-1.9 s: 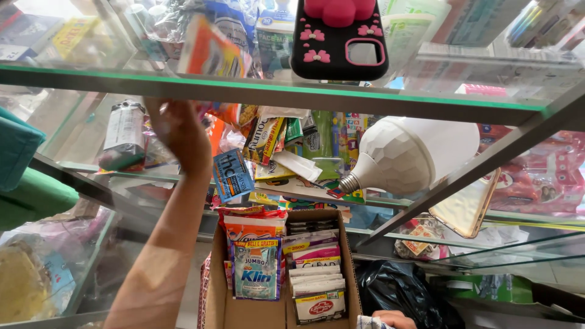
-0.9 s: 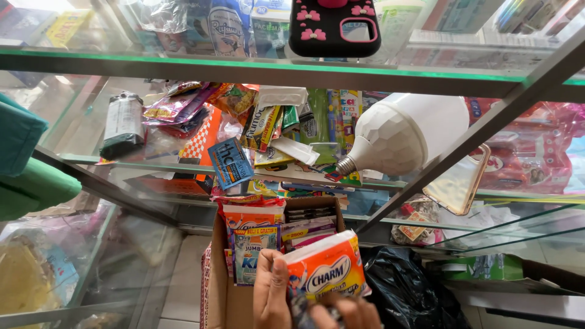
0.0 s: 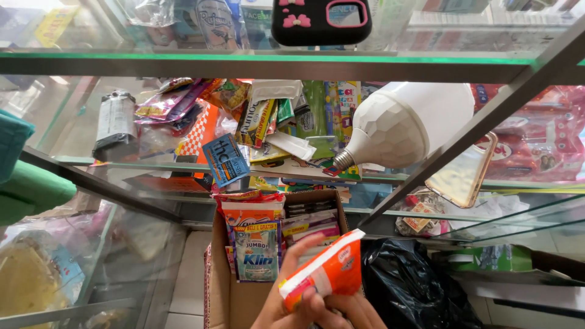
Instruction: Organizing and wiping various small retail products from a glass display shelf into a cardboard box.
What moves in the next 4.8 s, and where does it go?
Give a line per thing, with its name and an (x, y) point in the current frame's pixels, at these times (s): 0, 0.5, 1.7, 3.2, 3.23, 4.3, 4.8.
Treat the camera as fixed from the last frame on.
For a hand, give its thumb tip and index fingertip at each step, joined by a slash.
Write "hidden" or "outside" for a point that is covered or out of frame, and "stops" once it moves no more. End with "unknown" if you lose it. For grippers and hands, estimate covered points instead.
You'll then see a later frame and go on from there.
orange Charm pad pack: (324, 272) (326, 286) (304, 283) (266, 268) (266, 268) (256, 273) (256, 273)
blue and white checkered cloth: (359, 299) (338, 314) (322, 316) (345, 314) (345, 314) (345, 312) (344, 309)
left hand: (316, 309)/(311, 236) (307, 297)/(325, 269) (275, 302)/(305, 256) (246, 260)/(249, 239) (246, 260)/(249, 239) (226, 127)/(222, 112) (236, 95)/(227, 104)
right hand: (323, 308)/(328, 294) (343, 304)/(351, 296) (328, 315)/(337, 298) (331, 310)/(345, 291) stops

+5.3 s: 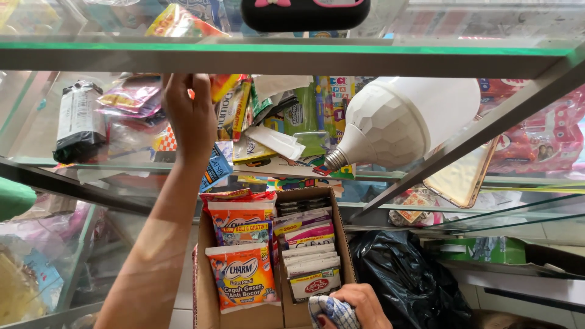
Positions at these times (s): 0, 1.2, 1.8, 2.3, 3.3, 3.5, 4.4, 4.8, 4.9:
yellow Migelas noodle packet: (197, 44) (329, 267) (328, 270) (343, 271) (370, 262) (349, 270) (358, 269) (345, 274) (361, 271)
blue and white checkered cloth: (334, 313) (331, 298) (348, 283) (349, 295) (379, 316) (416, 309) (362, 316) (390, 315) (398, 320)
left hand: (200, 65)/(203, 70) (312, 302)/(313, 252) (313, 310)/(313, 264) (323, 313)/(326, 258) (335, 286)/(330, 251) (325, 276)/(326, 236) (335, 278)/(335, 236) (319, 280)/(315, 243) (330, 268)/(320, 229)
right hand: (319, 311)/(336, 293) (318, 309)/(349, 293) (343, 286)/(350, 262) (337, 302)/(351, 277) (366, 321)/(383, 298) (410, 296)/(423, 279) (352, 318)/(370, 293) (388, 312)/(382, 281) (391, 314)/(391, 286)

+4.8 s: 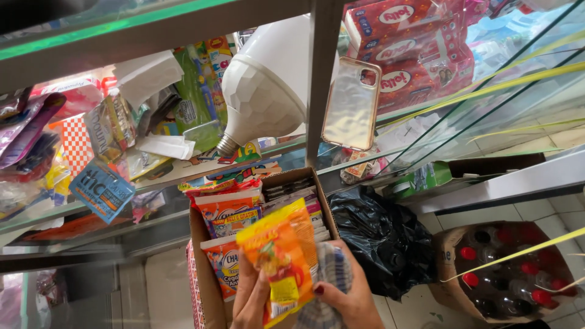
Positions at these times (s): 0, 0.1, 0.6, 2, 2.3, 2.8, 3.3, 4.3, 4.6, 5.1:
yellow Migelas noodle packet: (281, 259) (287, 252) (294, 265) (257, 260) (236, 290) (243, 292) (234, 284) (221, 281) stops
black and yellow Downy sachets: (111, 128) (111, 128) (111, 128) (111, 128) (111, 128) (111, 128) (111, 128) (101, 114) (90, 117) (44, 182)
blue and white checkered cloth: (329, 281) (335, 285) (334, 295) (316, 289) (318, 288) (316, 289) (315, 288) (318, 290) (316, 291) (324, 283)
left hand: (260, 273)/(252, 239) (264, 259)/(249, 223) (274, 272)/(275, 231) (227, 248)/(247, 237) (227, 285)/(237, 271) (238, 287)/(247, 273) (229, 279)/(231, 261) (112, 139)/(106, 133) (80, 131)/(68, 138) outside
right hand: (323, 280)/(318, 252) (326, 282)/(326, 253) (315, 297)/(324, 269) (304, 282)/(315, 255) (312, 269)/(325, 249) (309, 271)/(322, 251) (308, 271)/(319, 250) (311, 271)/(323, 252) (311, 271)/(322, 252) (340, 261)/(368, 229)

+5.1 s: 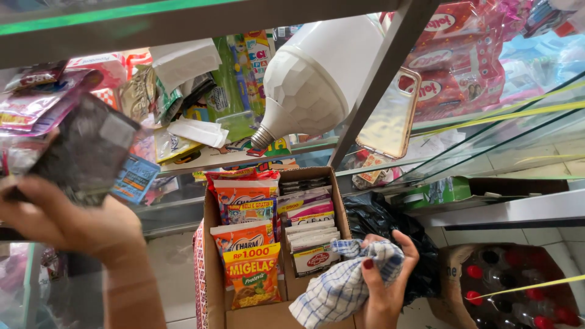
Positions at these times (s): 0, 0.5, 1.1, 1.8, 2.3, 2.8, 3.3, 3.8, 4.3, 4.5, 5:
black and yellow Downy sachets: (84, 151) (341, 256) (325, 257) (314, 248) (329, 252) (314, 224) (312, 222) (317, 248) (332, 266) (336, 263) (335, 256)
blue and white checkered cloth: (343, 281) (328, 289) (333, 278) (331, 282) (376, 279) (318, 255) (325, 240) (411, 277) (414, 285) (414, 285) (402, 287)
left hand: (21, 182)/(19, 165) (305, 255)/(319, 248) (298, 256)/(324, 239) (271, 253)/(307, 216) (307, 263)/(313, 223) (286, 269)/(296, 218) (297, 266)/(295, 228) (299, 248)/(300, 238) (311, 277)/(325, 265) (309, 274)/(325, 254) (314, 273)/(329, 253)
right hand: (361, 261)/(391, 232) (317, 282)/(344, 278) (330, 273)/(355, 261) (316, 298)/(318, 286) (378, 282)/(422, 276) (313, 281)/(319, 255) (313, 274)/(323, 240) (428, 275)/(449, 251) (433, 285)/(452, 259) (432, 284)/(453, 260) (414, 288)/(434, 261)

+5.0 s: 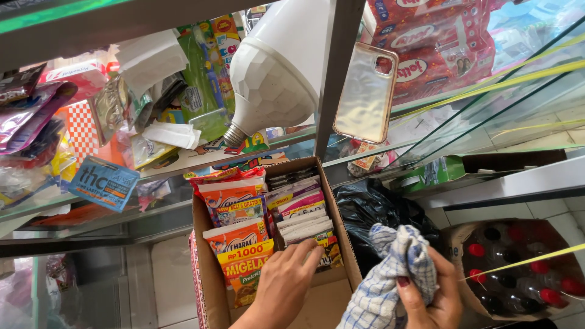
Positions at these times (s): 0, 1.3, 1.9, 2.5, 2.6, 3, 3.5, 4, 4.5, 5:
black and yellow Downy sachets: (324, 251) (309, 263) (309, 263) hidden hidden hidden hidden hidden hidden hidden
yellow Kispray sachets: (152, 150) (163, 156) (111, 108) (311, 245) (318, 248) (303, 249) (286, 269) (228, 294) (175, 319) outside
blue and white checkered cloth: (391, 277) (357, 273) (358, 273) (355, 250) (349, 258) (340, 251) (321, 257) (265, 279) (191, 278) (177, 316)
narrow white folded paper: (172, 134) (174, 128) (178, 102) (194, 109) stops
left hand: (304, 270)/(317, 248) (176, 166)/(130, 133) (142, 135)/(55, 83) (319, 274)/(261, 219) (327, 278)/(286, 222) (296, 265)/(307, 230) (286, 280)/(283, 270) (208, 298)/(211, 280) outside/(174, 279) outside/(142, 294)
right hand: (403, 277)/(422, 248) (365, 280)/(377, 248) (367, 279)/(378, 249) (347, 263)/(360, 210) (335, 257)/(343, 218) (322, 250)/(332, 220) (304, 266)/(314, 237) (264, 265)/(274, 237) (201, 286)/(175, 273) (195, 327)/(160, 315)

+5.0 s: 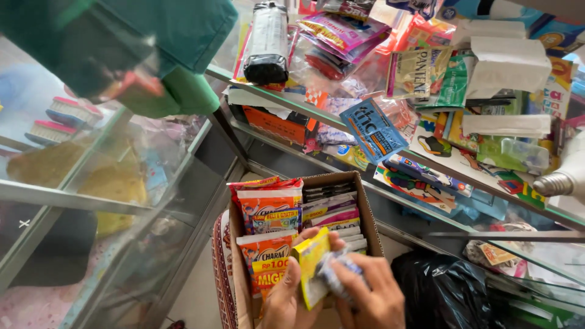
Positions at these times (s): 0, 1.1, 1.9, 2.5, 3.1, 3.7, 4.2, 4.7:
yellow Kispray sachets: (313, 266) (315, 267) (322, 269) (297, 241) (333, 274) (337, 270) (342, 282) (349, 291)
blue and white checkered cloth: (338, 272) (349, 285) (368, 267) (309, 271) (365, 270) (413, 293) (394, 283) (384, 301)
left hand: (289, 258)/(317, 231) (288, 259)/(295, 246) (330, 298)/(340, 260) (276, 251)/(271, 194) (293, 265)/(330, 232) (324, 269)/(340, 249) (315, 278)/(329, 265) (320, 277)/(341, 249)
right hand: (341, 292)/(333, 263) (342, 271)/(350, 253) (351, 259)/(370, 240) (303, 286)/(322, 258) (361, 284)/(364, 261) (414, 275)/(432, 259) (386, 296)/(397, 273) (357, 308)/(364, 274)

